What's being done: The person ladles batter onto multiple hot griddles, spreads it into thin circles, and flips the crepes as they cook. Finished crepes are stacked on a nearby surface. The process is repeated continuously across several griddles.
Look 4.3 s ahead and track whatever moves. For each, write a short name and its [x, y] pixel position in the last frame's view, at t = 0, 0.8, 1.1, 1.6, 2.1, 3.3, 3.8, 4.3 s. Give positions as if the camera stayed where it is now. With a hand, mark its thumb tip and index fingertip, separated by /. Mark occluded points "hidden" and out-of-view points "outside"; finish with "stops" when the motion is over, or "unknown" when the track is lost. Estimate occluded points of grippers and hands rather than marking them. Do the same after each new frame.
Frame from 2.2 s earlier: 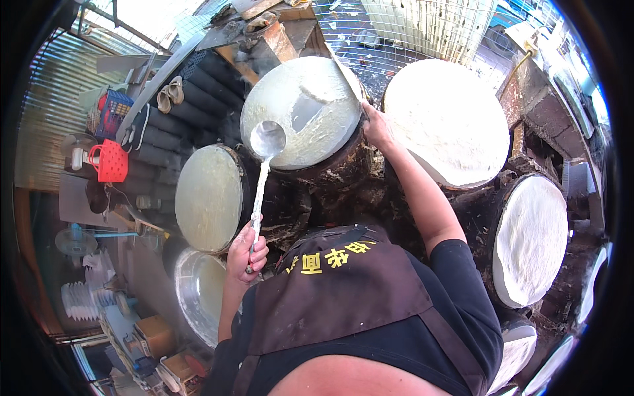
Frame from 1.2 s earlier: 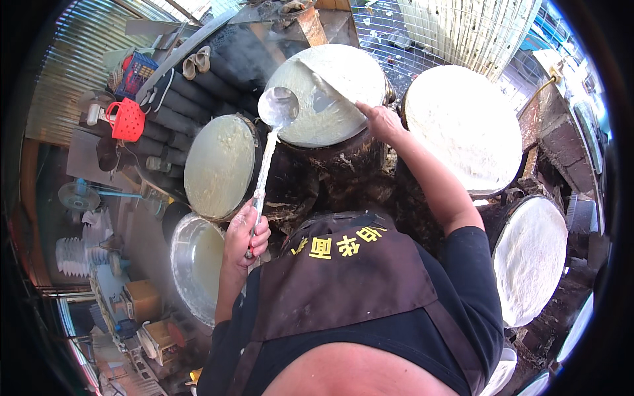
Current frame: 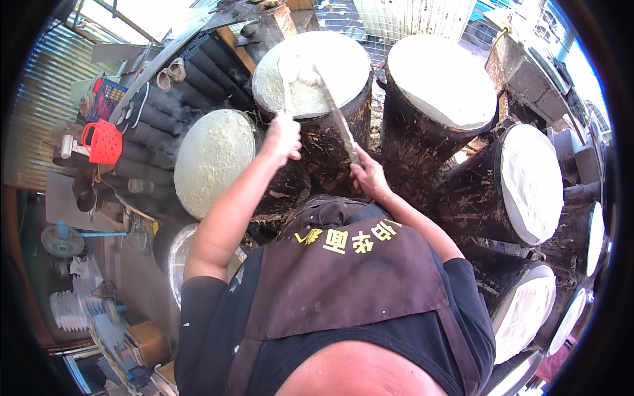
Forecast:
long-handled metal ladle: [288, 97] [242, 141] [241, 149] [224, 162] [238, 155] [409, 155] [469, 189] [439, 246]
long flat spreader stick: [337, 114] [348, 107] [322, 125] [322, 105] [306, 128] [339, 188] [391, 213] [364, 261]
large thin round crepe: [522, 312] [522, 312] [522, 312] [522, 312] [522, 312] [519, 312] [519, 370] [436, 380]
left hand: [296, 118]/[298, 122] [220, 186]/[237, 175] [218, 197]/[232, 186] [206, 211]/[217, 199] [208, 204]/[209, 220] [344, 170]/[359, 191] [401, 194]/[416, 212] [375, 243]/[391, 264]
right hand: [352, 167]/[353, 146] [360, 160]/[359, 138] [363, 181]/[352, 155] [355, 152]/[346, 132] [339, 173]/[329, 151] [503, 321]/[516, 310] outside outside

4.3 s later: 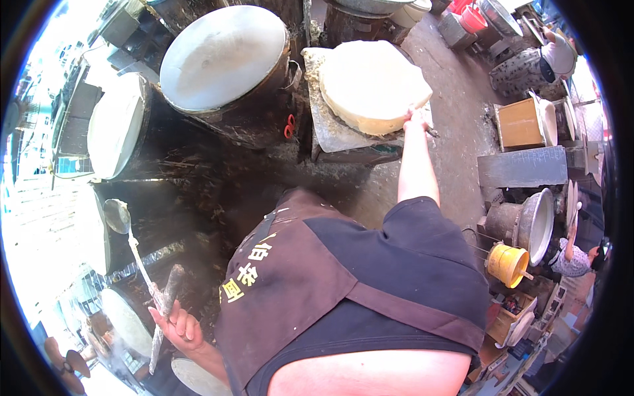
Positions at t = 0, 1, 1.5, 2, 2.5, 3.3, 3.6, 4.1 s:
long-handled metal ladle: [137, 257] [140, 280] [145, 288] [142, 281] [167, 287] [179, 317] [170, 327] [168, 327]
long flat spreader stick: [164, 315] [178, 325] [184, 328] [186, 328] [204, 338] [218, 353] [213, 355] [207, 350]
large thin round crepe: [374, 81] [282, 49] [282, 49] [282, 49] hidden hidden hidden hidden
large thin round crepe: [117, 124] [109, 129] [93, 128] outside [362, 87] [349, 85] stops
left hand: [147, 315]/[162, 291] [167, 321]/[165, 306] [173, 324]/[170, 309] [174, 327]/[173, 309] [193, 332]/[194, 313] [207, 346]/[201, 331] [204, 352]/[196, 339] [197, 347]/[193, 334]
right hand: [405, 105]/[411, 105] [131, 153]/[118, 156] [93, 122]/[90, 122] outside [403, 107]/[407, 105] [183, 179]/[167, 178] [116, 237]/[105, 244] [87, 255]/[91, 256]

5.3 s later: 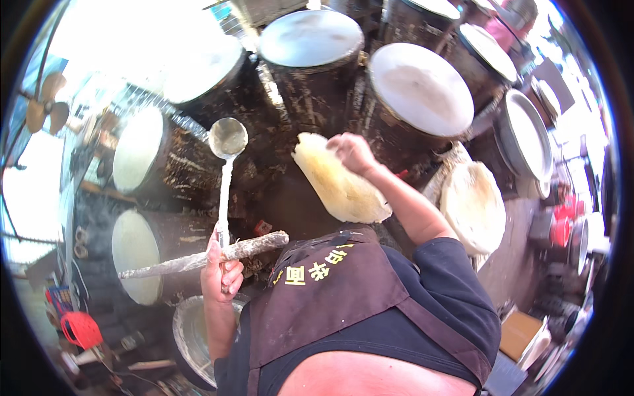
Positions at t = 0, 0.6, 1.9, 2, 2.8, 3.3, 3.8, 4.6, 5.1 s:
long-handled metal ladle: [224, 193] [293, 162] [211, 168] [181, 175] [148, 159] [172, 103] [190, 72] [194, 80] [188, 96]
long flat spreader stick: [203, 259] [253, 249] [202, 116] [225, 73] [233, 40] [285, 15] [319, 24] [373, 37] [483, 125]
large thin round crepe: [339, 183] [479, 196] [473, 186] stops
left hand: [209, 244]/[218, 227] [247, 232]/[261, 211] [203, 214]/[213, 197] [181, 225]/[185, 209] [147, 198]/[152, 188] [159, 143]/[168, 132] [169, 107]/[181, 99] [169, 119]/[180, 114] [163, 139]/[165, 149]
right hand: [341, 149]/[331, 144] [510, 242]/[518, 236] [251, 137]/[239, 123] [254, 98]/[250, 90] [248, 50]/[247, 46] [309, 33]/[301, 28] [351, 40]/[348, 33] [380, 60]/[380, 51] [481, 138]/[482, 134]

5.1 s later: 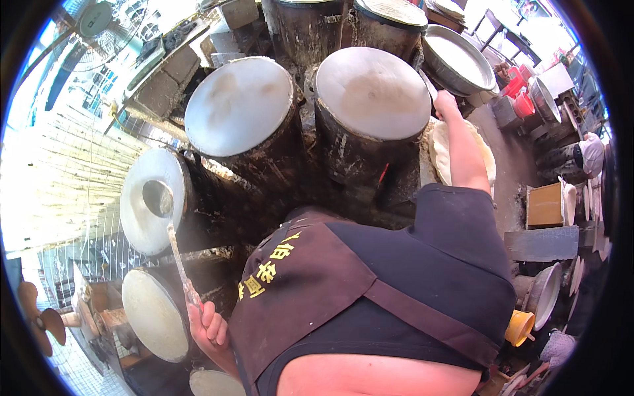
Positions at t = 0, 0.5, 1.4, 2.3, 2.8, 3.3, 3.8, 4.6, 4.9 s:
long-handled metal ladle: [176, 249] [202, 256] [238, 277] [362, 387] [359, 373] [373, 362] [382, 363] stops
long flat spreader stick: [428, 84] [347, 103] [281, 61] [229, 298] [235, 372] [262, 379] [314, 332] [351, 342] [351, 328]
left hand: [190, 307]/[203, 315] [215, 313]/[220, 301] [278, 318]/[266, 304] [384, 374]/[379, 381] [380, 364]/[373, 370] [397, 357]/[386, 363] [403, 356]/[392, 358] [404, 354]/[395, 362] [411, 357]/[398, 364]
right hand: [433, 97]/[431, 92] [382, 156]/[377, 134] [299, 63]/[289, 59] [289, 275]/[270, 273] [254, 354]/[238, 362] [283, 355]/[268, 368] [350, 291]/[331, 299] [352, 303]/[342, 315] [359, 289]/[347, 297]

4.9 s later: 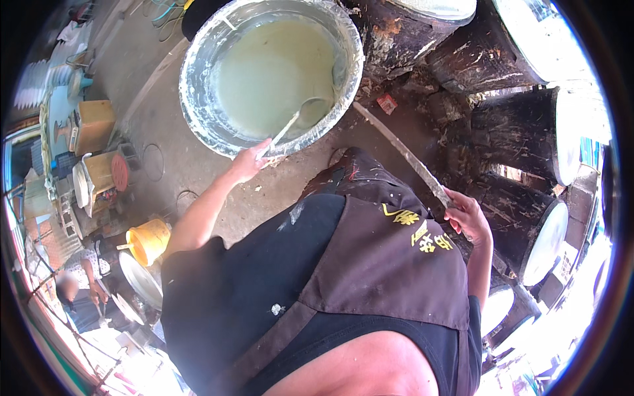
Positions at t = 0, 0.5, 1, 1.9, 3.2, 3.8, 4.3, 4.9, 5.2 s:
long-handled metal ladle: [289, 125] [303, 121] [245, 91] [489, 242] [528, 339] [552, 322] [564, 298] [565, 289] [567, 281]
long flat spreader stick: [401, 150] [395, 166] [392, 69] [463, 274] [442, 334] [457, 335] [469, 332] [453, 338] [451, 342]
left hand: [266, 152]/[270, 132] [280, 151]/[286, 142] [243, 195]/[237, 158] [470, 226]/[474, 227] [532, 316]/[529, 318] [564, 284]/[553, 292] [574, 263]/[563, 271] [574, 253]/[563, 261] [575, 246]/[565, 254]
right hand: [449, 212]/[442, 189] [447, 222]/[438, 204] [442, 153]/[435, 128] [419, 291]/[435, 291] [431, 314]/[429, 327] [450, 314]/[449, 324] [453, 318]/[455, 326] [446, 325]/[447, 332] [445, 327]/[447, 334]

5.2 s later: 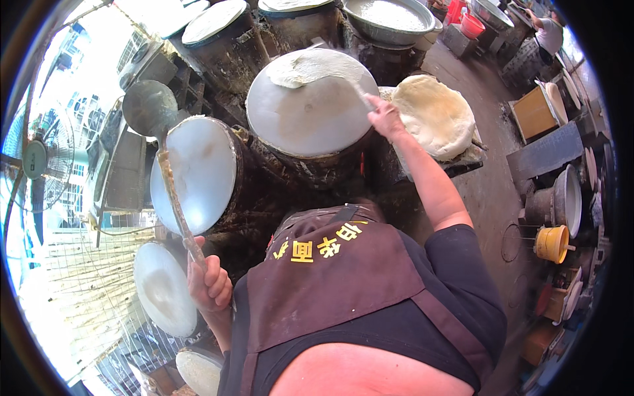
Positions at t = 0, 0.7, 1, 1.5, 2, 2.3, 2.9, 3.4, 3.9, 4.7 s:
long-handled metal ladle: [170, 185] [192, 174] [197, 177] [195, 210] [197, 208] [201, 210] [218, 209] [219, 192] [215, 200] [254, 158]
long flat spreader stick: [354, 84] [310, 94] [304, 83] [296, 101] [307, 87] [302, 110] [300, 107] [328, 115] [338, 141] [359, 130]
left hand: [189, 265]/[198, 237] [227, 259]/[230, 230] [235, 262]/[239, 232] [241, 284]/[241, 253] [245, 286]/[244, 254] [251, 287]/[248, 255] [273, 290]/[268, 256] [245, 276]/[251, 243] [223, 283]/[233, 246] [250, 242]/[264, 207]
right hand: [366, 116]/[359, 98] [348, 111]/[333, 98] [347, 102]/[332, 91] [350, 105]/[331, 96] [355, 89]/[337, 83] [358, 92]/[341, 92] [355, 89]/[341, 89] [371, 156]/[359, 133] [373, 178]/[363, 160] [382, 160]/[375, 141]

